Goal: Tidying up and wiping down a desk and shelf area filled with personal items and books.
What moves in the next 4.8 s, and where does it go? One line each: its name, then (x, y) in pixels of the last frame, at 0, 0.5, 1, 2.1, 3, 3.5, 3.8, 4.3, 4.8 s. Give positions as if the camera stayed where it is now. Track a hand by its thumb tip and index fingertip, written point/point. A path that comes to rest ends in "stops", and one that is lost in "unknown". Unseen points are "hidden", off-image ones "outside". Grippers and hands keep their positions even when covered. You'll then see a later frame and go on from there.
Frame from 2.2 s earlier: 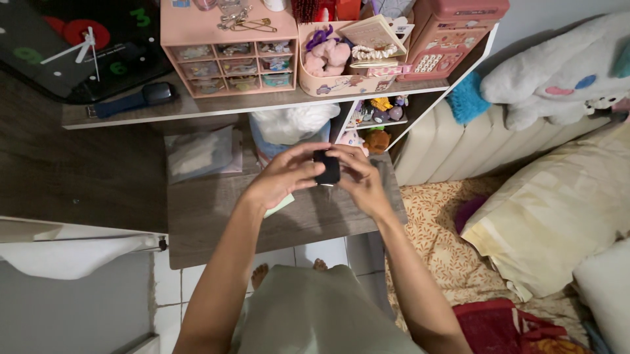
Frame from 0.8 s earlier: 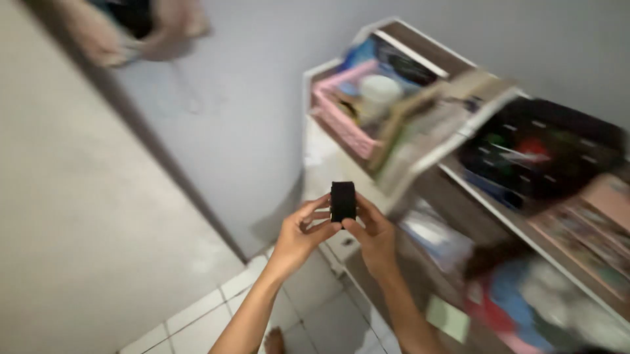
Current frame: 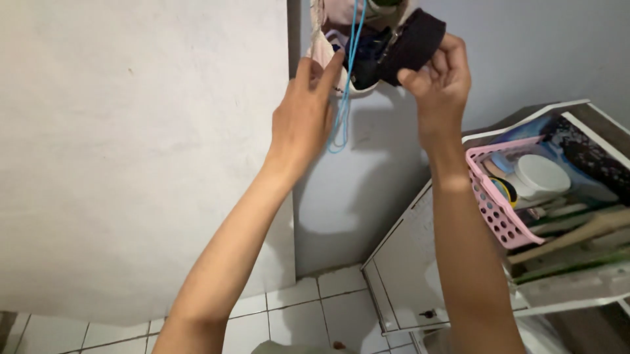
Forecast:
rolled black belt: (411, 46) (350, 61) (345, 64) (347, 69) hidden hidden hidden hidden hidden
left hand: (323, 102)/(341, 52) (321, 101)/(328, 84) (318, 107)/(325, 89) (323, 129)/(311, 109) outside outside outside outside outside
right hand: (401, 71)/(426, 36) (342, 79)/(370, 44) (347, 75)/(357, 46) (387, 90)/(382, 77) outside outside outside outside outside

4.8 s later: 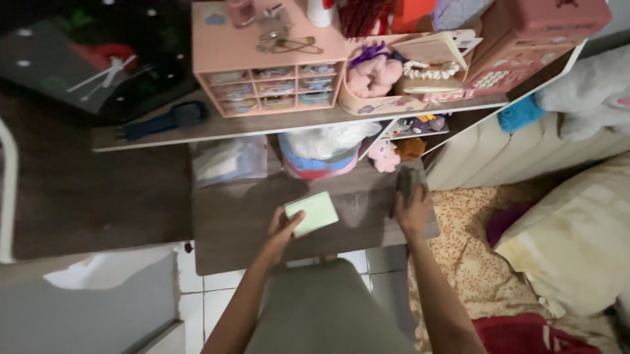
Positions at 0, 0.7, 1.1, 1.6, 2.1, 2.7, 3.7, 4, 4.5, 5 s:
mint green wallet: (311, 213) (336, 205) (375, 211) (390, 187) (385, 193) (374, 204) (381, 205) (385, 194) (374, 199) (373, 200)
grey wiping cloth: (407, 185) (355, 195) (415, 178) (417, 175) (415, 177) (398, 153) (414, 164) (438, 202) (381, 206) (395, 200)
small pink plush toy: (384, 154) (384, 154) (384, 154) (384, 150) (379, 153) (366, 171) (379, 164) (380, 156) stops
left hand: (301, 215)/(297, 210) (325, 207)/(318, 198) (370, 178)/(362, 177) (395, 159)/(377, 150) (377, 166)/(374, 152) (362, 180)/(365, 170) (382, 175)/(383, 176) (383, 161)/(383, 164) (372, 166)/(373, 172) (364, 177)/(361, 189)
right hand: (395, 193)/(405, 179) (361, 211)/(363, 201) (411, 192)/(424, 179) (408, 189)/(421, 177) (406, 187)/(418, 178) (388, 166)/(399, 150) (407, 177)/(418, 163) (423, 204)/(440, 193) (375, 221)/(378, 207) (337, 215)/(342, 206)

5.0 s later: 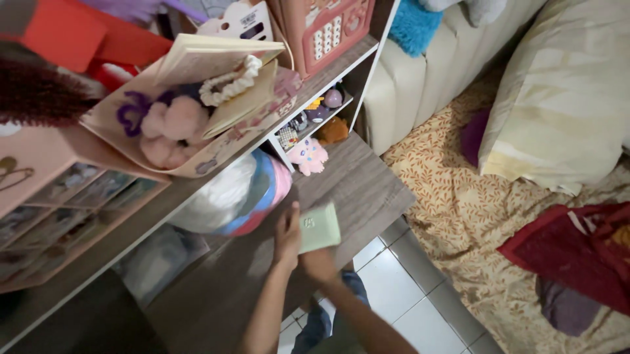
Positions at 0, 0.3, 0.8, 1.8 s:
mint green wallet: (318, 228) (322, 204) (343, 188) (322, 207)
grey wiping cloth: (352, 198) (359, 189) (290, 238) (261, 293)
white, blue and pink plastic pack: (234, 195) (234, 195) (234, 195) (210, 223)
left hand: (295, 206)/(303, 216) (305, 190)/(306, 198) (328, 190)/(327, 180) (207, 257)/(125, 232)
right hand: (301, 253)/(301, 239) (353, 204)/(358, 182) (298, 267)/(295, 246) (216, 238)/(227, 192)

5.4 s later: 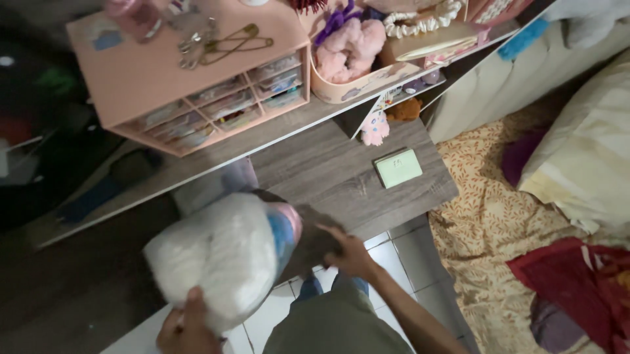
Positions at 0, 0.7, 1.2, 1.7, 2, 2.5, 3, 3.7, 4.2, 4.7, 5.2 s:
grey wiping cloth: (317, 231) (342, 174) (342, 174) (332, 196) (325, 203) (257, 200) (274, 229) (274, 229) (278, 249) (283, 269) (258, 211)
white, blue and pink plastic pack: (224, 256) (314, 158) (308, 137) stops
translucent zip pouch: (217, 185) (217, 185) (217, 185) (202, 184) (207, 191) (214, 186) (208, 189) (216, 205) (240, 259) (223, 262) (240, 298)
left hand: (208, 314)/(214, 325) (281, 138)/(287, 135) (264, 115)/(279, 108) (237, 188)/(214, 169) (229, 212)/(202, 182) (201, 208)/(176, 206) (189, 198)/(174, 196) (209, 232)/(213, 225) (217, 269)/(227, 264) (190, 285)/(196, 272) (203, 318)/(214, 307)
right hand: (328, 258)/(322, 222) (324, 179)/(340, 141) (321, 153)/(348, 112) (335, 206)/(344, 189) (330, 217)/(335, 195) (257, 204)/(266, 185) (232, 169)/(248, 160) (257, 200)/(265, 191) (281, 252)/(282, 241) (281, 250)/(276, 227) (267, 238)/(258, 221)

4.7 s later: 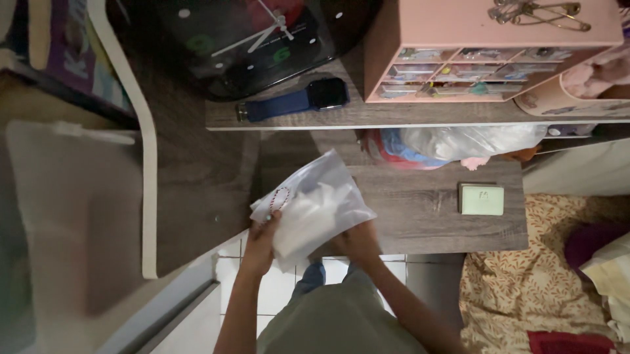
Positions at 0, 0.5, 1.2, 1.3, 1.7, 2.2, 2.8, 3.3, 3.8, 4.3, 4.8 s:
grey wiping cloth: (345, 239) (346, 180) (345, 195) (345, 195) (345, 195) (342, 184) (329, 187) (316, 190) (310, 150) (292, 145) (273, 140)
translucent zip pouch: (313, 208) (308, 246) (295, 235) (297, 238) (301, 245) (297, 254) (284, 262) (292, 258) (285, 271) (284, 258) (276, 284)
pink bear-patterned card holder: hidden (334, 181) (325, 250) (317, 247) (299, 239) (296, 249) (276, 272) (282, 260) (276, 284) (273, 262) (264, 293)
left hand: (277, 215)/(278, 207) (272, 248)/(278, 243) (276, 236)/(280, 236) (276, 236)/(280, 235) (286, 247)/(282, 237) (278, 258)/(277, 246) (264, 271)/(258, 255) (265, 268)/(260, 252) (259, 270)/(253, 254) (259, 271)/(253, 252) (249, 288)/(241, 268)
right hand: (352, 222)/(356, 201) (346, 206)/(346, 188) (328, 249)/(322, 216) (319, 243)/(313, 222) (305, 241)/(304, 221) (343, 209)/(337, 187) (319, 147)/(321, 131) (347, 187)/(353, 156) (312, 152)/(325, 133) (299, 179)/(298, 156) (279, 143)/(284, 121)

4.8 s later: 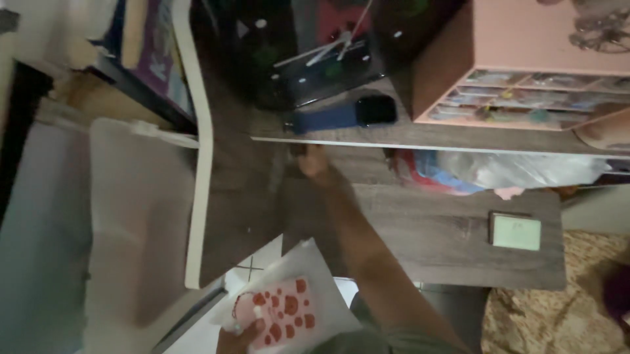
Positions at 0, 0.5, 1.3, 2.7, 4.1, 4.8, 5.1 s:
mint green wallet: (516, 232) (516, 232) (516, 232) (516, 232) (494, 212) (519, 214) (519, 214)
grey wiping cloth: (298, 150) hidden hidden (335, 230) (531, 244) outside outside
translucent zip pouch: (290, 303) (295, 280) (360, 203) (359, 152) (387, 153) stops
pink bear-patterned card holder: (277, 311) (285, 282) (357, 199) (355, 141) (390, 142) stops
left hand: (262, 304)/(254, 281) (268, 294)/(265, 273) (334, 210)/(333, 203) (329, 155)/(317, 131) (475, 230)/(491, 200) outside outside
right hand: (302, 154)/(309, 132) (325, 214)/(318, 190) (337, 258)/(331, 243) (335, 252)/(326, 234) (513, 259)/(519, 250) outside outside

